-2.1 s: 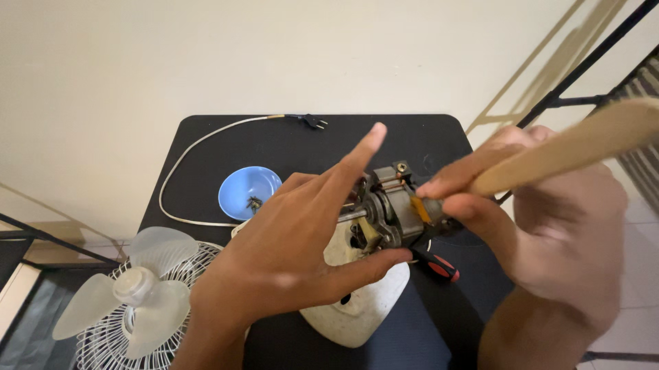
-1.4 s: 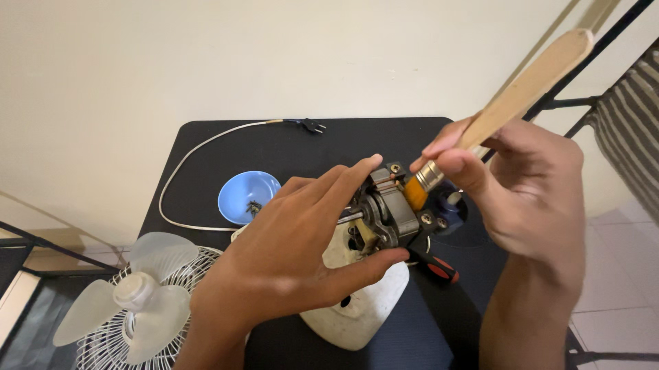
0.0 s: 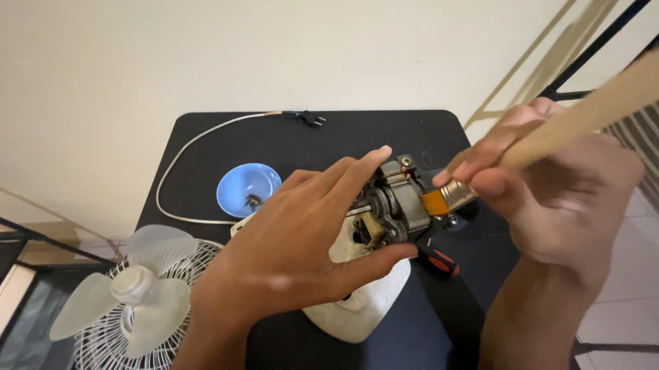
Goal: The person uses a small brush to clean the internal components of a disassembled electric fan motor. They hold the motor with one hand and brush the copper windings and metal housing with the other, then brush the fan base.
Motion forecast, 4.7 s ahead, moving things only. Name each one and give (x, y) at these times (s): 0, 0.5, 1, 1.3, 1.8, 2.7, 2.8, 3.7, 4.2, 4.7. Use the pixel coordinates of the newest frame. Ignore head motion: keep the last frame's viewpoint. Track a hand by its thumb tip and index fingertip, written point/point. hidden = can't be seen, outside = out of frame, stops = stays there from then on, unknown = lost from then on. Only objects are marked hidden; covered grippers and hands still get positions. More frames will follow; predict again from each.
wooden-handled paintbrush: (525, 154) (517, 140) (510, 112) (515, 150) (520, 129) (509, 114) (514, 122) (520, 133) (509, 115) (523, 153)
right hand: (473, 178)/(473, 170) (457, 166)/(461, 150) (449, 144)/(448, 137) (443, 174)/(448, 167) (456, 166)/(455, 159) (445, 145)/(446, 134) (442, 153)/(447, 143) (455, 170)/(458, 154) (450, 154)/(450, 139) (445, 180)/(456, 177)

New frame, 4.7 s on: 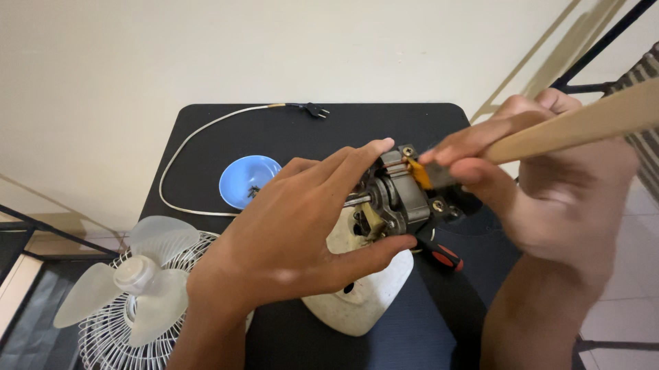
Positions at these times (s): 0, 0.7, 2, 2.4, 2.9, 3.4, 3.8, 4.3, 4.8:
wooden-handled paintbrush: (525, 143) (532, 127) (519, 101) (519, 97) (544, 98) (533, 103) (531, 126) (547, 128) (528, 118)
left hand: (404, 252)/(383, 140) (401, 249)/(377, 139) (407, 250)/(379, 139) (404, 251)/(379, 138) (401, 252)/(377, 139) (401, 251)/(378, 138) (402, 249)/(379, 137) (413, 250)/(404, 147) (404, 272)/(396, 150)
right hand: (445, 171)/(457, 168) (484, 146)/(473, 136) (458, 122)/(470, 121) (467, 115)/(472, 119) (507, 101)/(483, 117) (486, 114)/(468, 136) (495, 137)/(477, 159) (493, 124)/(487, 147) (453, 107)/(431, 101)

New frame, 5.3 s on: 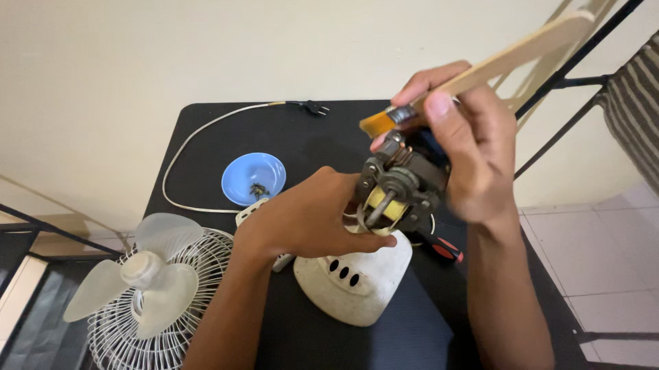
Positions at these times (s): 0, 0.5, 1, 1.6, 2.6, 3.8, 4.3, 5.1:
wooden-handled paintbrush: (468, 79) (445, 78) (522, 102) (523, 142) (506, 175) (537, 193) (544, 201) (554, 173)
metal fan motor: (404, 183) (403, 181) (396, 179) (408, 177) (404, 176) (408, 172) stops
left hand: (386, 246)/(366, 215) (387, 249)/(367, 217) (396, 270)/(366, 108) (438, 229)/(423, 146) (435, 226)/(424, 147) (435, 225)/(425, 138) (436, 227)/(424, 143) (436, 222)/(426, 144)
right hand: (441, 98)/(407, 97) (432, 98)/(398, 109) (501, 100)/(479, 90) (450, 145)/(434, 153) (441, 170)/(447, 158) (485, 187)/(485, 184) (462, 181)/(473, 189) (498, 143)/(495, 158)

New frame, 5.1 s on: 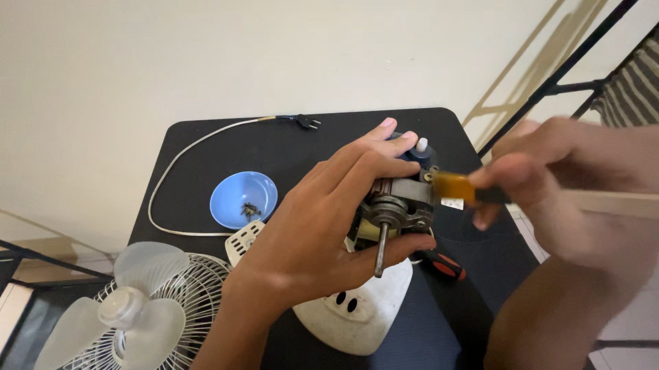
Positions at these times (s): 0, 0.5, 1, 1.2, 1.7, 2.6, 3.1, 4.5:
wooden-handled paintbrush: (551, 198) (545, 196) (546, 192) (549, 202) (548, 167) (533, 154) (528, 120) (526, 142)
left hand: (427, 251)/(413, 169) (404, 244)/(412, 171) (405, 244)/(409, 173) (407, 246)/(408, 175) (435, 262)/(404, 172) (432, 232)/(395, 173) (431, 231)/(395, 172) (430, 236)/(401, 169)
right hand: (490, 167)/(487, 180) (486, 160)/(480, 173) (498, 137)/(482, 172) (474, 158)/(483, 195) (506, 105)/(490, 153) (480, 102)/(462, 146) (469, 58)/(456, 114) (445, 124)/(442, 124)

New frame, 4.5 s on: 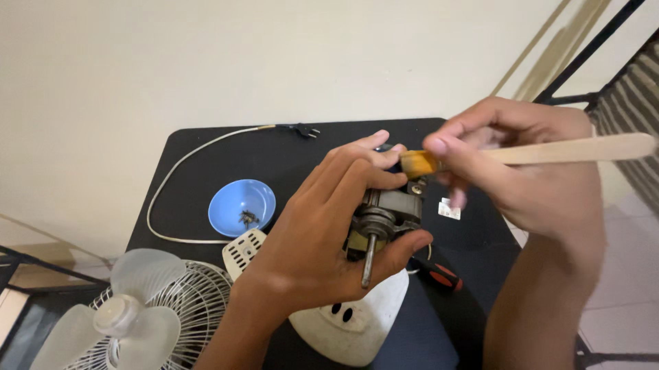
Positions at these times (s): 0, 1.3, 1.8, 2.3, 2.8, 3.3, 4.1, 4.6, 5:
wooden-handled paintbrush: (520, 155) (526, 168) (533, 162) (528, 165) (525, 165) (529, 153) (519, 147) (520, 152) (523, 154)
left hand: (426, 248)/(396, 182) (426, 251)/(393, 184) (427, 250)/(396, 183) (423, 251)/(391, 184) (425, 252)/(398, 180) (427, 250)/(396, 178) (428, 249)/(385, 178) (428, 250)/(381, 189) (428, 252)/(381, 190)
right hand: (439, 137)/(437, 137) (440, 144)/(453, 156) (463, 109)/(479, 124) (440, 142)/(453, 153) (444, 129)/(456, 146) (476, 94)/(471, 126) (473, 88)/(463, 125) (472, 95)/(464, 134) (483, 98)/(471, 134)

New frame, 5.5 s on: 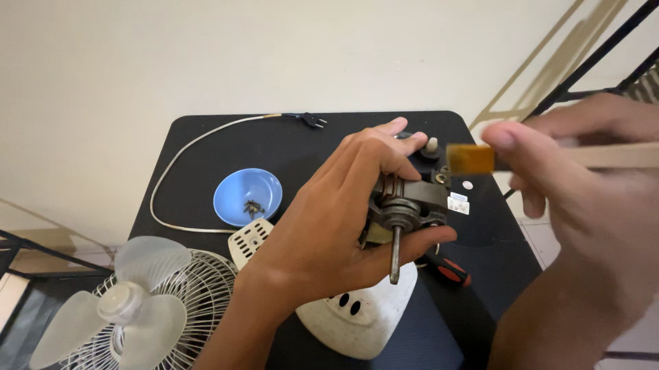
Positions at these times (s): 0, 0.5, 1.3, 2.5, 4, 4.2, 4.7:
wooden-handled paintbrush: (556, 157) (558, 180) (566, 149) (575, 174) (547, 139) (559, 200) (550, 154)
right hand: (503, 119)/(515, 139) (552, 101)/(499, 161) (527, 92)/(489, 145) (549, 113)/(508, 164) (515, 91)/(494, 144) (524, 103)/(495, 147) (519, 113)/(492, 145)

